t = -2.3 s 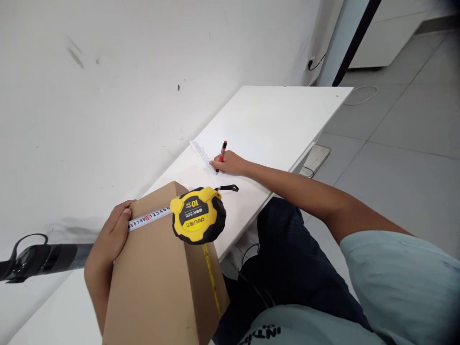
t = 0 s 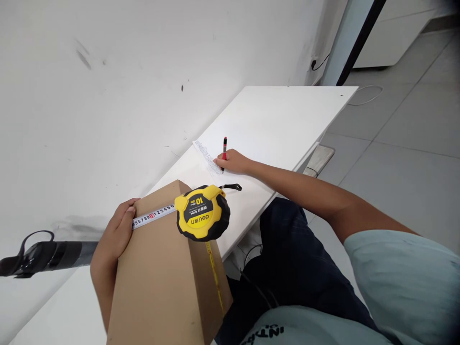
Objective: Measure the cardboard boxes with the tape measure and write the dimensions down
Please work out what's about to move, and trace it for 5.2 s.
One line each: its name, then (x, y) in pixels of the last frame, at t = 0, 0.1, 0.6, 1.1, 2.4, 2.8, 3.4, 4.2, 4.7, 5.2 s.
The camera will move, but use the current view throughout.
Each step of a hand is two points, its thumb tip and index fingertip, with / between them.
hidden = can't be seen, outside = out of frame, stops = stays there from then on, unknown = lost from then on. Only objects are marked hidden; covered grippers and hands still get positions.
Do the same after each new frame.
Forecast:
brown cardboard box with yellow tape: (167, 269) (167, 269) (168, 270) (168, 270) (190, 257) (198, 250) (198, 256) (198, 268) (201, 257) (186, 228)
yellow and black tape measure: (202, 213) (202, 213) (203, 213) (203, 212) (229, 193) (228, 194) (210, 193) (238, 204) (226, 208) (210, 214)
left hand: (132, 205)/(139, 200) (132, 205)/(140, 201) (133, 205)/(140, 200) (133, 205)/(140, 200) (142, 211)/(154, 207) (145, 211)/(157, 202) (145, 214)/(158, 204) (148, 241)/(152, 205) (156, 241)/(151, 206) (145, 221)/(148, 226)
right hand: (214, 160)/(222, 169) (214, 160)/(222, 169) (214, 159)/(224, 167) (214, 159)/(224, 167) (230, 174)/(218, 154) (226, 191)/(224, 156) (237, 193)/(237, 148) (270, 228)/(305, 185) unknown

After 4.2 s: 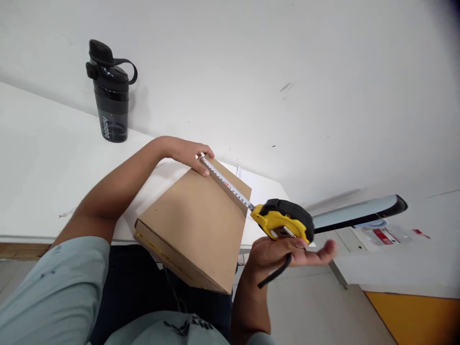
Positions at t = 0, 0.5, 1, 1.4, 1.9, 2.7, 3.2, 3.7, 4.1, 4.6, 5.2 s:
brown cardboard box with yellow tape: (198, 223) (205, 220) (218, 196) (218, 198) (225, 200) (229, 196) (229, 197) (228, 197) (228, 197) (234, 198) (230, 195)
yellow and black tape measure: (283, 221) (290, 217) (298, 211) (271, 190) (276, 208) (321, 251) (302, 241) (300, 239) (298, 240) (287, 246) (312, 264)
left hand: (207, 173)/(213, 158) (208, 179)/(207, 157) (211, 162)/(191, 162) (206, 160)/(190, 155) (230, 172)/(223, 158) (225, 171)/(219, 155) (226, 171)/(220, 157) (226, 171)/(219, 156) (227, 169)/(223, 159) (235, 166)/(233, 142) (223, 184)/(218, 152)

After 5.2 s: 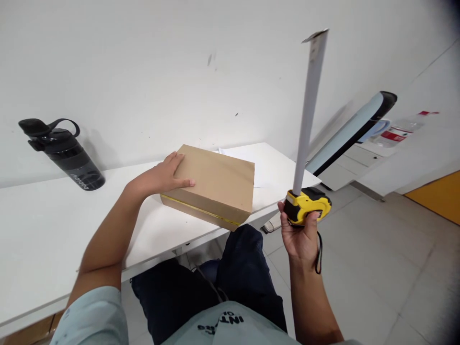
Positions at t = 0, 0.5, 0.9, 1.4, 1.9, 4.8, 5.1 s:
brown cardboard box with yellow tape: (211, 185) (211, 189) (220, 194) (227, 188) (219, 188) (238, 205) (237, 205)
yellow and black tape measure: (307, 206) (294, 209) (306, 211) (346, 221) (356, 222) (293, 174) (288, 174)
left hand: (196, 181)/(184, 154) (188, 207)/(189, 159) (192, 213)/(206, 165) (191, 202)/(201, 158) (176, 177)/(173, 143) (218, 194)/(228, 178) (219, 193)/(228, 178)
right hand: (316, 211)/(299, 199) (311, 212)/(275, 209) (323, 214)/(300, 202) (368, 228)/(344, 231) (385, 231)/(348, 216) (332, 171)/(302, 166) (320, 177)/(292, 157)

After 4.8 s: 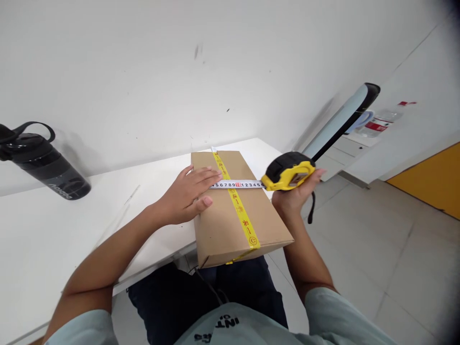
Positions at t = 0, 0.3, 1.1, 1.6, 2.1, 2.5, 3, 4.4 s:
brown cardboard box with yellow tape: (234, 206) (233, 206) (146, 210) stops
yellow and black tape measure: (289, 172) (284, 173) (205, 178) (163, 185) (165, 187) (164, 183) stops
red and black pen: hidden hidden (229, 164) (229, 164) (216, 171) (221, 176) (223, 178) (239, 170)
left hand: (212, 199)/(222, 179) (213, 197)/(222, 180) (161, 210)/(164, 179) (176, 202)/(174, 165) (175, 200)/(174, 172) (174, 201)/(175, 177) stops
right hand: (327, 167)/(297, 163) (315, 173)/(286, 153) (219, 187)/(226, 162) (179, 208)/(159, 179) (217, 171)/(212, 168) (221, 172)/(214, 168) (226, 171)/(220, 171) (223, 167)/(227, 177)

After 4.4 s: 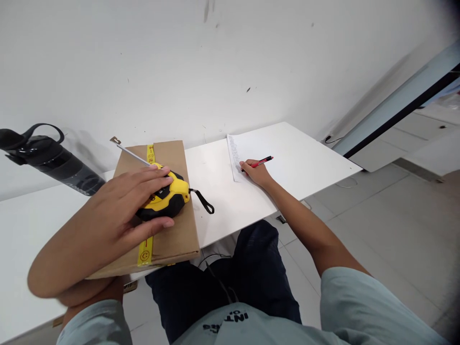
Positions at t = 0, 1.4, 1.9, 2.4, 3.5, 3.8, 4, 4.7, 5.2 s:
yellow and black tape measure: (164, 194) (166, 196) (166, 197) (165, 197) (164, 198) (164, 197) (164, 198) (169, 202) (143, 241)
red and black pen: (257, 164) (261, 163) (261, 162) (264, 162) (261, 162) (260, 162) (260, 163) (233, 165) (190, 201)
left hand: (170, 222)/(175, 182) (175, 225)/(180, 183) (175, 221)/(177, 183) (177, 223)/(181, 185) (172, 225)/(178, 183) (172, 225)/(178, 182) (173, 229)/(177, 182) (175, 226)/(180, 196) (165, 252)/(161, 223)
right hand: (238, 161)/(243, 171) (243, 162)/(246, 170) (245, 162)/(248, 170) (246, 160)/(250, 169) (245, 161)/(249, 170) (245, 161)/(249, 170) (243, 159)/(248, 169) (242, 165)/(240, 157) (165, 291)/(113, 270)

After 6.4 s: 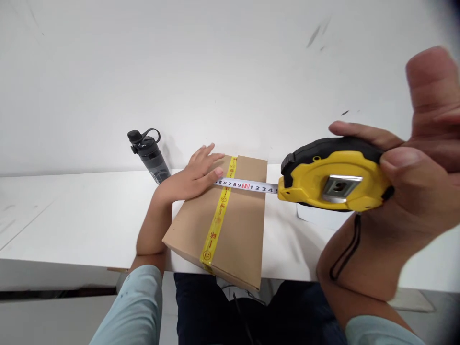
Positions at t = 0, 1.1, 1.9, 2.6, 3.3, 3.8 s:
yellow and black tape measure: (336, 175) (295, 184) (298, 187) (317, 193) (317, 194) (317, 190)
left hand: (226, 170)/(228, 158) (227, 172)/(229, 167) (233, 176)/(241, 168) (233, 197)/(239, 174) (236, 197)/(243, 175) (236, 197)/(243, 174)
right hand: (371, 148)/(395, 109) (303, 168)/(316, 164) (284, 201)/(274, 172) (319, 190)/(305, 192) (319, 190)/(296, 185) (307, 186)/(297, 162)

